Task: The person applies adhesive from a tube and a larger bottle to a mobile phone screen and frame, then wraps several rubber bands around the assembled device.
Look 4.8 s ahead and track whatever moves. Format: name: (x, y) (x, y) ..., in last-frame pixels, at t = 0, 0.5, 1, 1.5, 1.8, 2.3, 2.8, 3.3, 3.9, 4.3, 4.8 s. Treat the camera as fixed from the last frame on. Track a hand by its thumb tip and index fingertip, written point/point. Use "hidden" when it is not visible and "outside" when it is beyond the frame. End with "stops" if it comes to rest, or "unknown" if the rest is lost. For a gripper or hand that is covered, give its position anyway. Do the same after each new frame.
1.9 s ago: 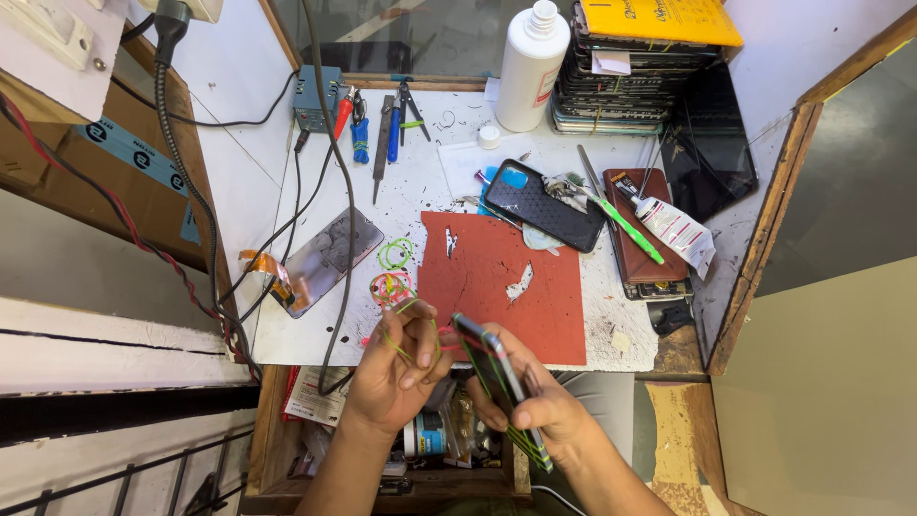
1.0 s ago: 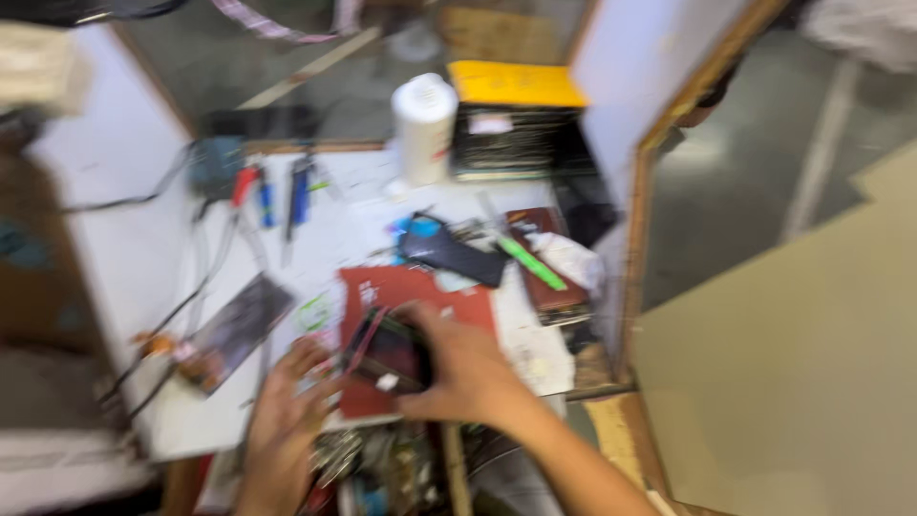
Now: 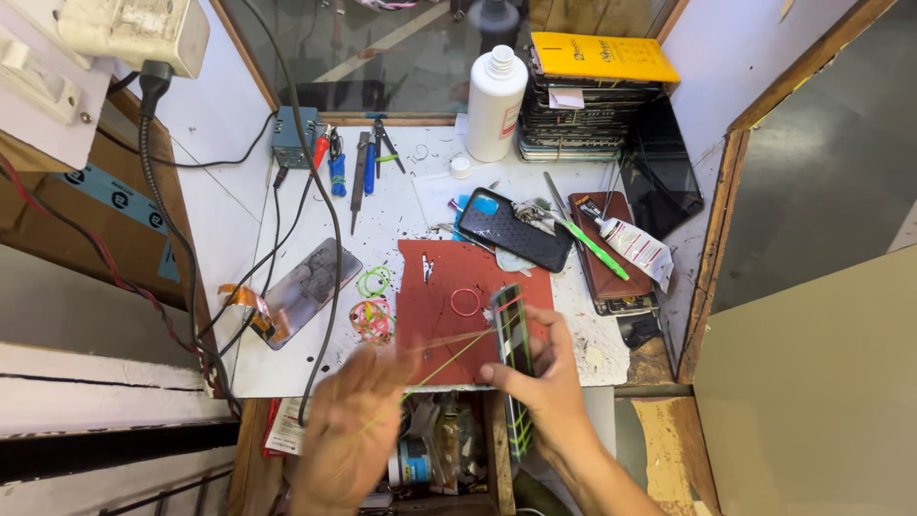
black smartphone wrapped in rubber bands: (513, 367) (516, 378) (495, 385) (488, 378) (496, 377) (487, 384) (466, 422) (467, 432) (464, 371) (470, 377) (462, 380)
green and pink rubber band pair: (447, 355) (484, 343) (475, 367) (459, 353) (468, 354) (459, 358) (433, 411) (432, 429) (452, 321) (466, 324) (454, 326)
left hand: (393, 430)/(422, 378) (430, 337)/(456, 327) (465, 410)/(480, 369) (443, 373)/(441, 341) (448, 397)/(431, 342) (438, 391)/(423, 350) (420, 336)/(441, 348) (458, 345)/(447, 388) (414, 352)/(482, 334) (417, 345)/(490, 339) (408, 345)/(482, 329)
right hand: (485, 369)/(515, 308) (485, 424)/(512, 351) (488, 432)/(502, 338) (491, 423)/(515, 349) (495, 419)/(526, 348) (490, 433)/(517, 352) (489, 462)/(497, 369) (492, 479)/(490, 370) (464, 425)/(514, 337) (496, 433)/(487, 396) (529, 406)/(544, 337)

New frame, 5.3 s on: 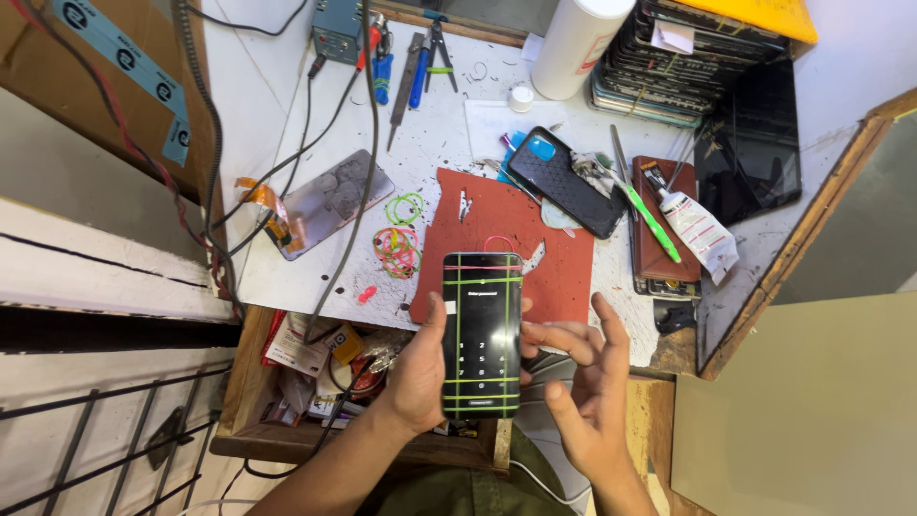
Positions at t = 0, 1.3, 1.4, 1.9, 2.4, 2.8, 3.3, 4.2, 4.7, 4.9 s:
black smartphone wrapped in rubber bands: (481, 335) (558, 350) (564, 349) (571, 341) (612, 401) (539, 393) (507, 394) (532, 352) (494, 408) (496, 409)
green and pink rubber band pair: (481, 274) (544, 319) (556, 318) (561, 308) (536, 348) (516, 381) (482, 389) (514, 320) (451, 408) (453, 421)
pink rubber band: (499, 245) (499, 245) (503, 252) (474, 322) (524, 325) (525, 386) (504, 393) (525, 337) (473, 406) (475, 419)
left hand: (432, 290)/(519, 295) (497, 266)/(495, 258) (497, 264)/(494, 256) (481, 334)/(481, 307) (488, 297)/(488, 256) (497, 354)/(510, 321) (497, 341)/(526, 323) (493, 358)/(486, 306) (501, 341)/(480, 370) (495, 384)/(486, 363)
right hand: (547, 379)/(595, 300) (527, 374)/(614, 326) (530, 385)/(604, 321) (535, 385)/(595, 308) (542, 451)/(603, 367) (527, 442)/(556, 363) (534, 425)/(538, 375) (508, 400)/(555, 308) (503, 450)/(507, 346) (504, 446)/(515, 342)

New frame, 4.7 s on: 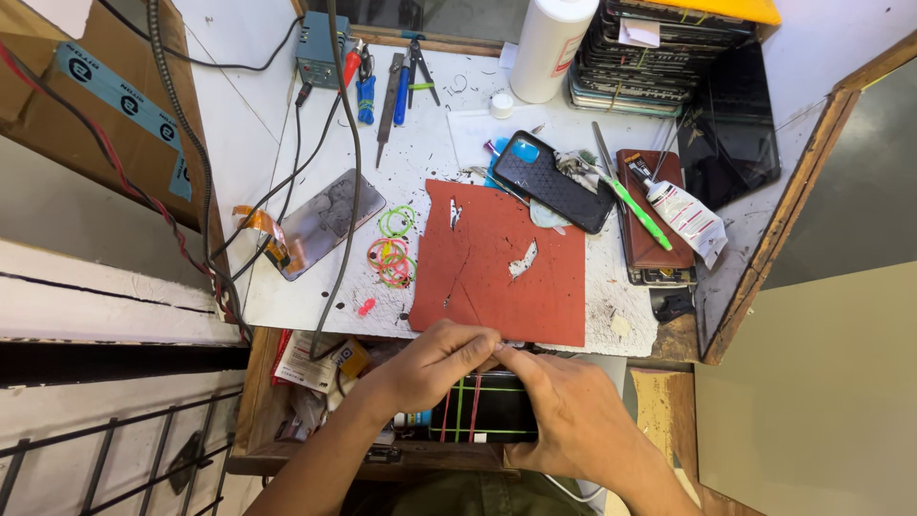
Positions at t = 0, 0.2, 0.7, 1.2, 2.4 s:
black smartphone wrapped in rubber bands: (494, 409) (497, 409) (553, 327) (569, 347) (595, 330)
green and pink rubber band pair: (453, 411) (455, 424) (514, 381) (549, 411) (583, 391)
pink rubber band: (474, 409) (477, 421) (520, 362) (553, 392) (584, 372)
pink rubber band: hidden hidden hidden (398, 273) (516, 341)
left hand: (494, 342)/(478, 373) (493, 386)/(484, 366) (470, 319)/(461, 315) (382, 253)/(377, 252) (484, 410)/(471, 290)
right hand: (509, 451)/(501, 347) (509, 447)/(508, 342) (545, 359)/(545, 330) (585, 357)/(567, 333) (607, 329)/(591, 313)

